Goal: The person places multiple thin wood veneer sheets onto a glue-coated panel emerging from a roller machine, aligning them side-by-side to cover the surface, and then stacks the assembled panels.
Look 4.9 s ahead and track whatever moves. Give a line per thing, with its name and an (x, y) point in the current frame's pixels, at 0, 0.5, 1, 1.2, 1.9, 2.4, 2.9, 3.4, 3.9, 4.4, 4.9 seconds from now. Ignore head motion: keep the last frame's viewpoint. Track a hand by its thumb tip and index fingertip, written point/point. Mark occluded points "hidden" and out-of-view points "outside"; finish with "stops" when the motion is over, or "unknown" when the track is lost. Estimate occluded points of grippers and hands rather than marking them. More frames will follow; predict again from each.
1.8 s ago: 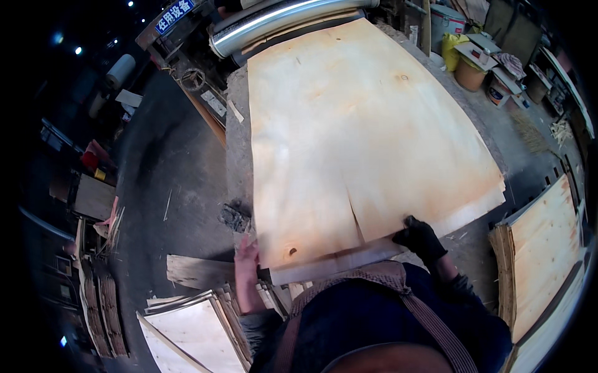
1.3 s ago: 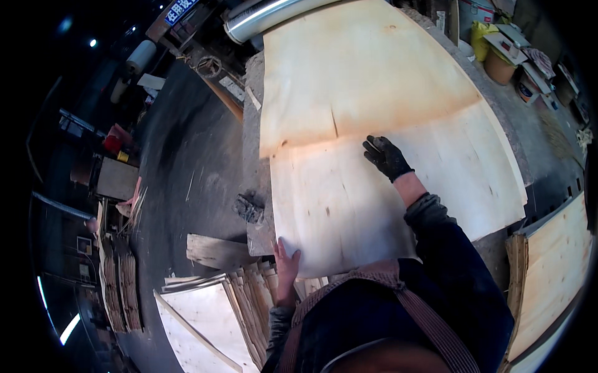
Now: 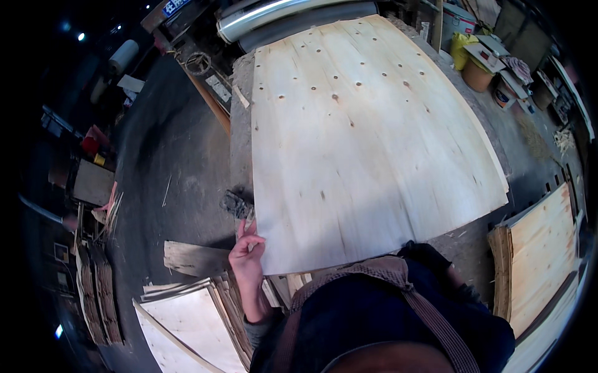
pale veneer sheet with small knot holes: (364, 140) (370, 115) (351, 63) (342, 46) (342, 46) hidden hidden hidden hidden hidden hidden
veneer sheet with brown streaked knots: hidden (342, 253) (342, 253) (342, 253) (365, 138) (360, 80) (335, 43) (335, 43) hidden hidden hidden
pale veneer sheet with small knot holes: hidden hidden hidden hidden hidden (360, 207) (360, 207) (362, 136) (356, 92) (331, 57) (331, 57)
plain cream veneer sheet: hidden hidden hidden hidden hidden hidden hidden hidden (369, 212) (369, 212) (344, 145)
left hand: (262, 245)/(263, 242) (240, 211)/(231, 202) (283, 239)/(268, 229) (278, 236)/(274, 227) (250, 225)/(242, 204) (283, 243)/(263, 234) (278, 243)/(272, 225) (253, 236)/(245, 216) (297, 242)/(277, 232) (307, 239)/(294, 223) (314, 221)/(300, 202)
right hand: (410, 244)/(406, 249) (408, 228)/(405, 228) (359, 148)/(356, 147) (369, 197)/(360, 194) (406, 240)/(403, 245) (368, 144)/(365, 146) (381, 225)/(369, 222) (407, 244)/(402, 249) (376, 163)/(370, 166) (376, 197)/(366, 192) (407, 222)/(399, 225)

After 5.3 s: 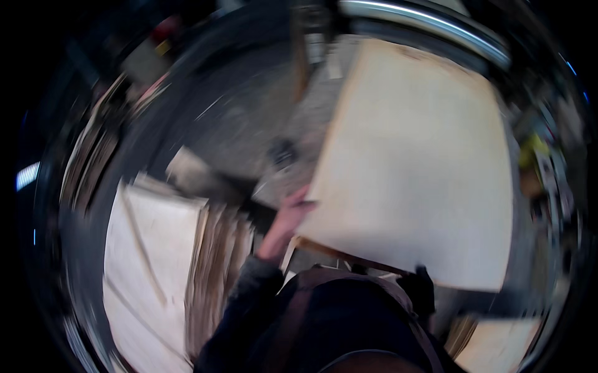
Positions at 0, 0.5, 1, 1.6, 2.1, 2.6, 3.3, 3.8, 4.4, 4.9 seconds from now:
plain cream veneer sheet: (416, 159) (452, 131) (455, 88) (455, 88) hidden hidden hidden hidden hidden hidden
veneer sheet with large round bark patch: hidden (399, 235) (399, 235) (436, 171) (446, 134) (448, 93) (448, 93) hidden hidden hidden
speckled veneer sheet with torn side: hidden hidden hidden hidden (389, 246) (389, 246) (428, 169) (425, 164) (442, 149) (488, 96)
left hand: (315, 205)/(317, 185) (321, 218)/(313, 195) (320, 214)/(313, 199) (322, 199)/(321, 180) (311, 206)/(305, 188) (313, 214)/(305, 195) (321, 196)/(317, 178) (315, 180)/(331, 183) (400, 141)/(421, 148) (431, 105)/(438, 103)
right hand: (421, 265)/(410, 264) (425, 191)/(422, 193) (401, 217)/(395, 210) (418, 273)/(407, 275) (422, 213)/(415, 214) (407, 190)/(402, 185) (404, 269)/(394, 267) (434, 266)/(428, 256) (505, 247)/(502, 240) (553, 214)/(555, 205)

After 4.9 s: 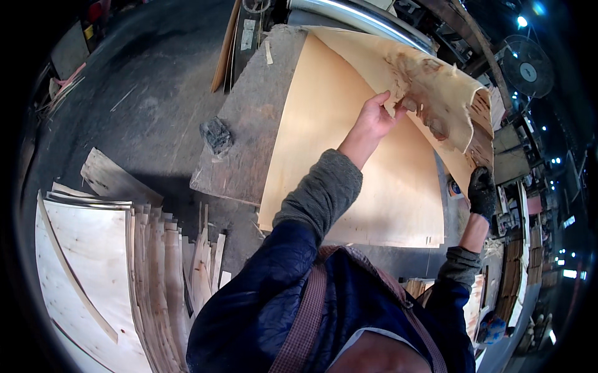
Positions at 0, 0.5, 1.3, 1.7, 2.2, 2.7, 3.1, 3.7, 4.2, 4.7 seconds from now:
speckled veneer sheet with torn side: (425, 89) (389, 133) (351, 143) (349, 156) (370, 155) (366, 135) (366, 135) (363, 136) (365, 133) (346, 138)
wide veneer strip with brown end: hidden (328, 111) (264, 131) (266, 142) (310, 128) (275, 112) (142, 86) hidden hidden hidden
narrow curved veneer strip: hidden hidden hidden hidden hidden hidden (277, 69) (267, 78) (270, 80) (265, 98)
left hand: (386, 91)/(390, 90) (328, 120)/(331, 116) (249, 170)/(248, 167) (255, 171)/(253, 172) (317, 161)/(312, 163) (248, 148)/(246, 152) (77, 173)/(76, 178) (168, 198)/(160, 187) (295, 113)/(287, 119) (274, 126)/(272, 127)
right hand: (485, 177)/(485, 170) (430, 221)/(425, 216) (282, 168)/(289, 151) (283, 164)/(290, 149) (292, 172)/(294, 161) (314, 199)/(317, 183) (314, 199)/(315, 184) (288, 119)/(301, 109) (322, 155)/(326, 142) (326, 162)/(327, 151)

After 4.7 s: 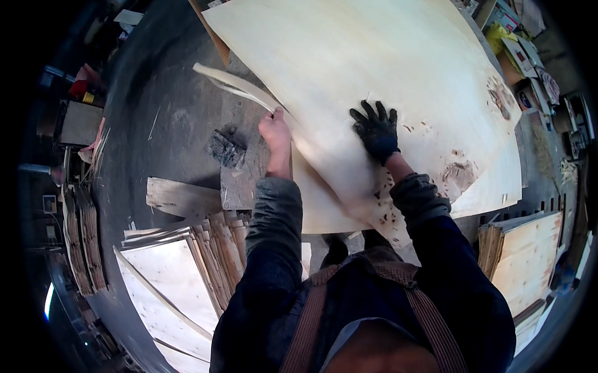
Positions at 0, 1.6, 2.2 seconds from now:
speckled veneer sheet with torn side: (374, 84) (347, 68) (374, 80)
narrow curved veneer strip: (248, 90) (217, 196) hidden
left hand: (279, 109)/(279, 110) (220, 200)/(213, 193) (323, 151)/(304, 135)
right hand: (358, 126)/(354, 112) (449, 161)/(471, 158) (472, 170)/(469, 162)

